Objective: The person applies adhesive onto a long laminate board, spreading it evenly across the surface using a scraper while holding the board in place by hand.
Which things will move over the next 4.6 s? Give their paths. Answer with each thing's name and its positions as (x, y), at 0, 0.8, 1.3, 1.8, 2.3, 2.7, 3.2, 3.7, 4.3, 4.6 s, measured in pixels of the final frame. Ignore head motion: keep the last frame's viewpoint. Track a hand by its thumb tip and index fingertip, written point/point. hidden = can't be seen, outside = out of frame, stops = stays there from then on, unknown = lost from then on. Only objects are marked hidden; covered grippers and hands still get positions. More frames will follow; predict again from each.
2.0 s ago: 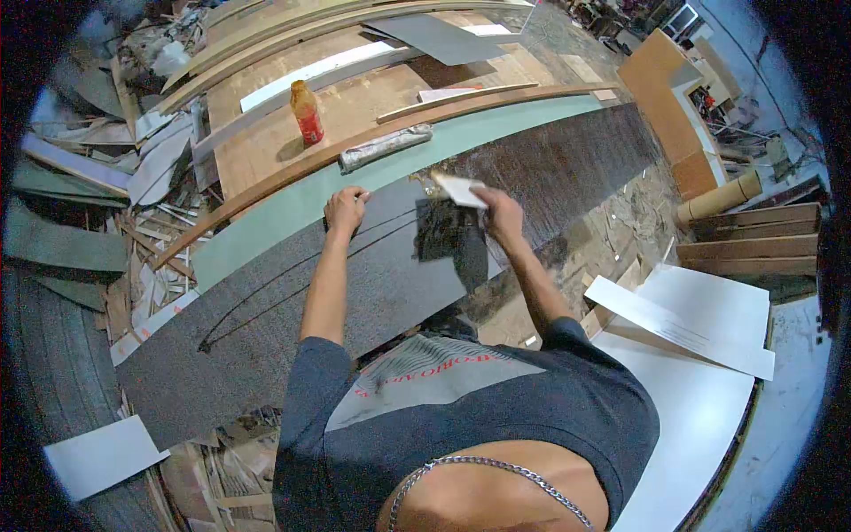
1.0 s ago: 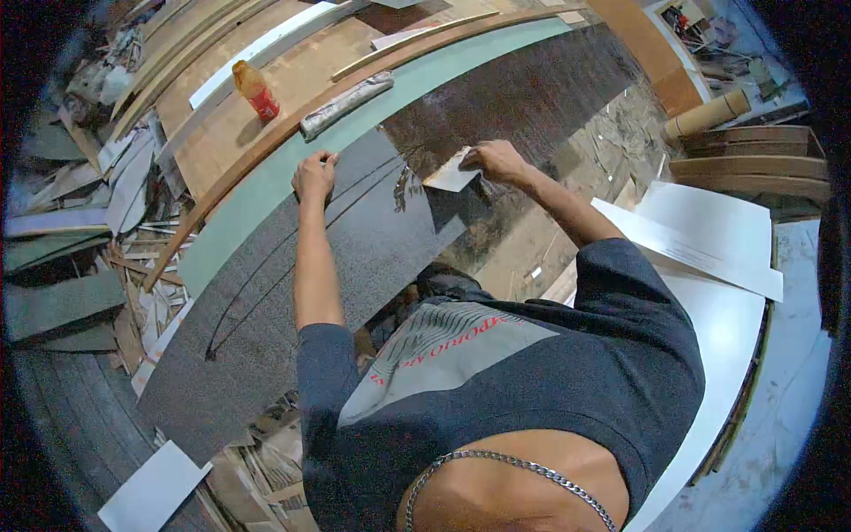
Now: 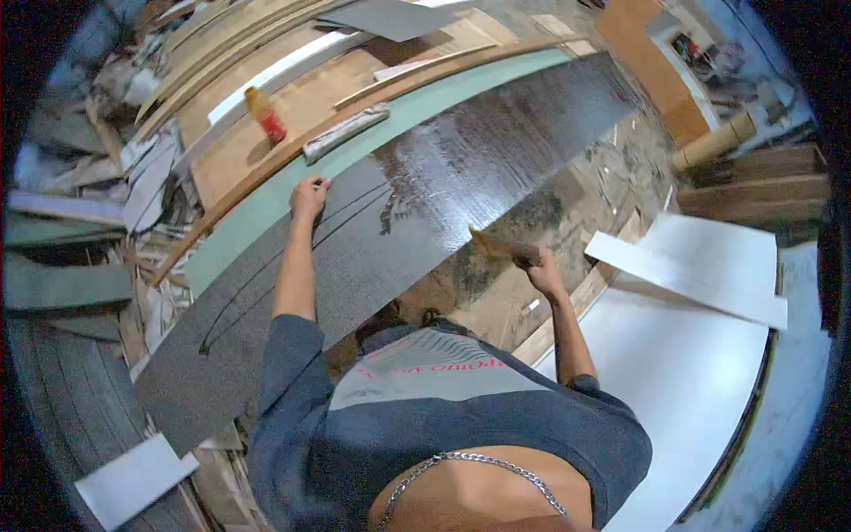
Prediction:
white flat glue scraper: (503, 246) (364, 178) (370, 234) (390, 152) (385, 194) (417, 238) (421, 235) (427, 232) (339, 195) (347, 239)
left hand: (330, 180)/(323, 181) (319, 190)/(316, 188) (318, 189)/(316, 188) (319, 189)/(316, 188) (321, 190)/(318, 189) (321, 188)/(317, 187) (322, 188)/(315, 185) (316, 193)/(314, 190) (298, 208)/(295, 205) (299, 206)/(298, 204)
right hand: (520, 263)/(511, 250) (387, 182)/(371, 169) (392, 231)/(377, 219) (415, 162)/(405, 148) (412, 184)/(403, 180) (437, 227)/(431, 222) (496, 296)/(490, 291) (440, 247)/(435, 237) (363, 195)/(347, 184) (371, 237)/(357, 228)

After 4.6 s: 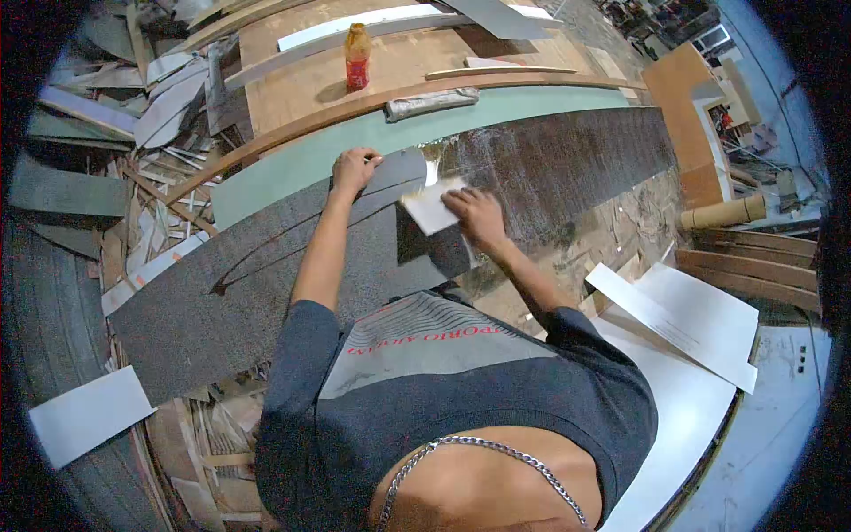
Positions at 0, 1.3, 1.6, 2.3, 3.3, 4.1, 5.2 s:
white flat glue scraper: (432, 207) (488, 213) (494, 227) (506, 254) (478, 198) (403, 247) (437, 156)
right hand: (458, 212)/(446, 200) (516, 208)/(499, 203) (527, 225)/(509, 220) (531, 249)/(524, 244) (506, 238)/(495, 214) (431, 253)/(423, 240) (463, 158)/(454, 151)

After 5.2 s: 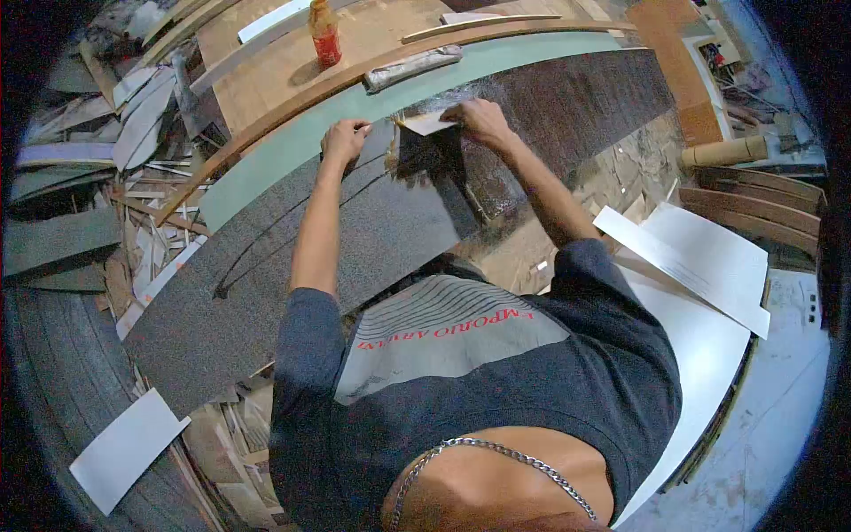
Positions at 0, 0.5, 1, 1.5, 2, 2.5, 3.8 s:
white flat glue scraper: (427, 122) (459, 170) (482, 197) (491, 208) (500, 215) (537, 269) (383, 163)
left hand: (370, 127)/(367, 124) (370, 128)/(367, 124) (370, 128)/(367, 125) (369, 127)/(367, 123) (369, 127)/(367, 123) (370, 127)/(367, 123) (315, 162)/(309, 160)
right hand: (455, 120)/(444, 115) (485, 164)/(475, 160) (510, 196)/(493, 189) (515, 204)/(501, 200) (523, 213)/(507, 210) (564, 280)/(550, 269) (407, 169)/(394, 155)

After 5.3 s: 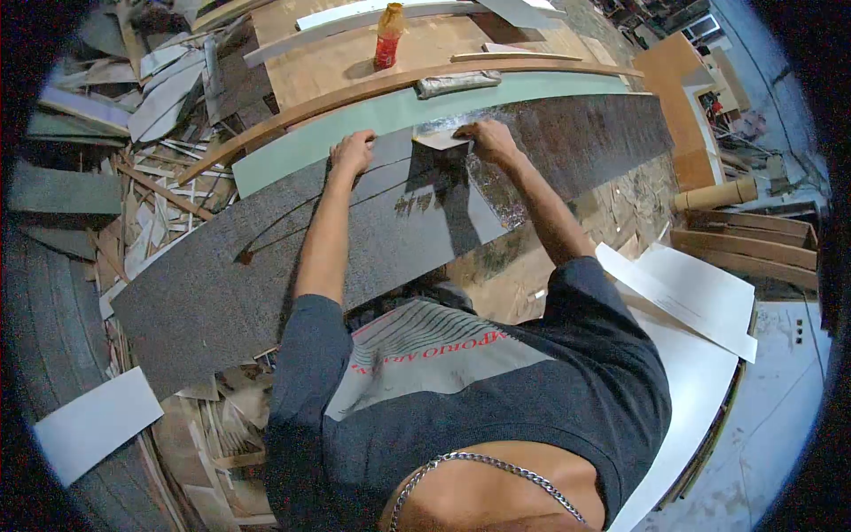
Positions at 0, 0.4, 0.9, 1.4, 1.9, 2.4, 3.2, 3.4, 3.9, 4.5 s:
white flat glue scraper: (440, 137) (453, 164) (474, 196) (493, 231) (534, 287) (558, 278) (412, 151) (405, 150) (396, 210) (433, 128)
left hand: (371, 145)/(375, 137) (370, 145)/(374, 137) (369, 143)/(372, 136) (370, 143)/(372, 136) (366, 143)/(366, 135) (367, 143)/(363, 136) (347, 156)/(342, 153) stops
right hand: (476, 139)/(457, 131) (485, 163)/(470, 159) (503, 193)/(487, 187) (523, 231)/(505, 222) (545, 298)/(531, 289) (557, 302)/(557, 289) (436, 159)/(424, 142) (424, 156)/(419, 142) (417, 211)/(410, 197) (458, 145)/(447, 131)

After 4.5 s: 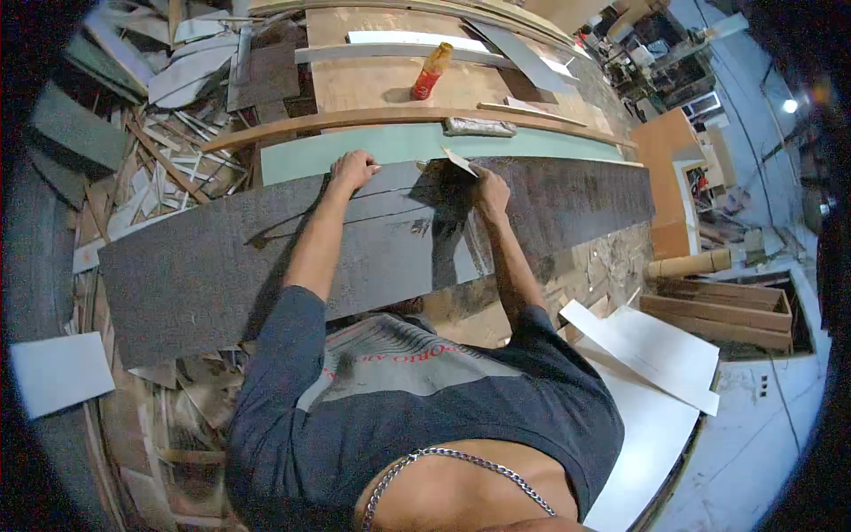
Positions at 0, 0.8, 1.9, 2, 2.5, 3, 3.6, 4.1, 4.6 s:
white flat glue scraper: (460, 162) (449, 204) (507, 363) (509, 344) (481, 185) (408, 186) (400, 198) (401, 195) (392, 183)
left hand: (379, 170)/(375, 166) (376, 168)/(373, 165) (371, 168)/(358, 162) (366, 169)/(354, 157) (317, 180)/(310, 175) stops
right hand: (479, 181)/(471, 168) (477, 209)/(465, 196) (500, 379)/(506, 371) (505, 359)/(512, 352) (474, 209)/(481, 193) (435, 198)/(420, 180) (419, 208)/(414, 192) (430, 209)/(419, 194) (430, 190)/(413, 180)

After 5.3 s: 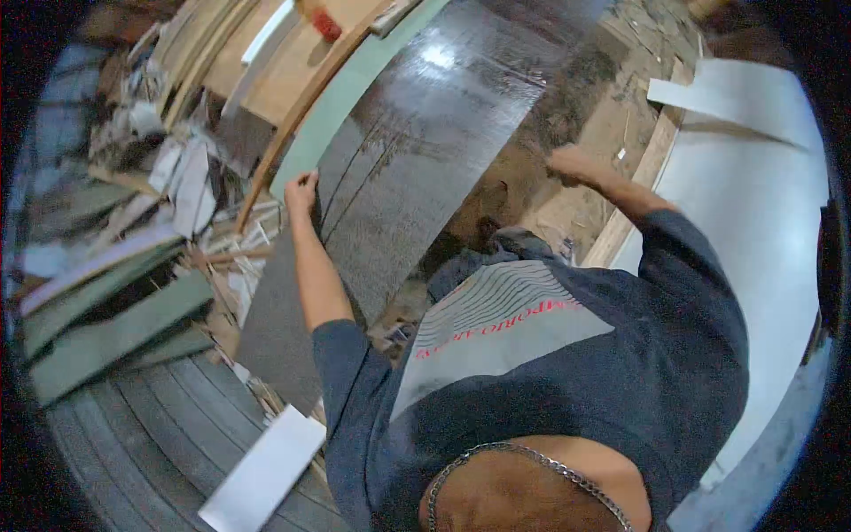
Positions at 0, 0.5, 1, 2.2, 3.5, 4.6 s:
white flat glue scraper: (466, 137) (543, 159) (347, 144) (362, 192) (359, 109) (489, 197)
left hand: (318, 172)/(310, 173) (314, 174)/(309, 177) (299, 205)/(296, 204) (293, 216)/(293, 213) stops
right hand: (562, 176)/(552, 172) (559, 178)/(552, 161) (372, 136)/(349, 131) (393, 181)/(369, 179) (380, 107)/(367, 101) (512, 191)/(517, 185)

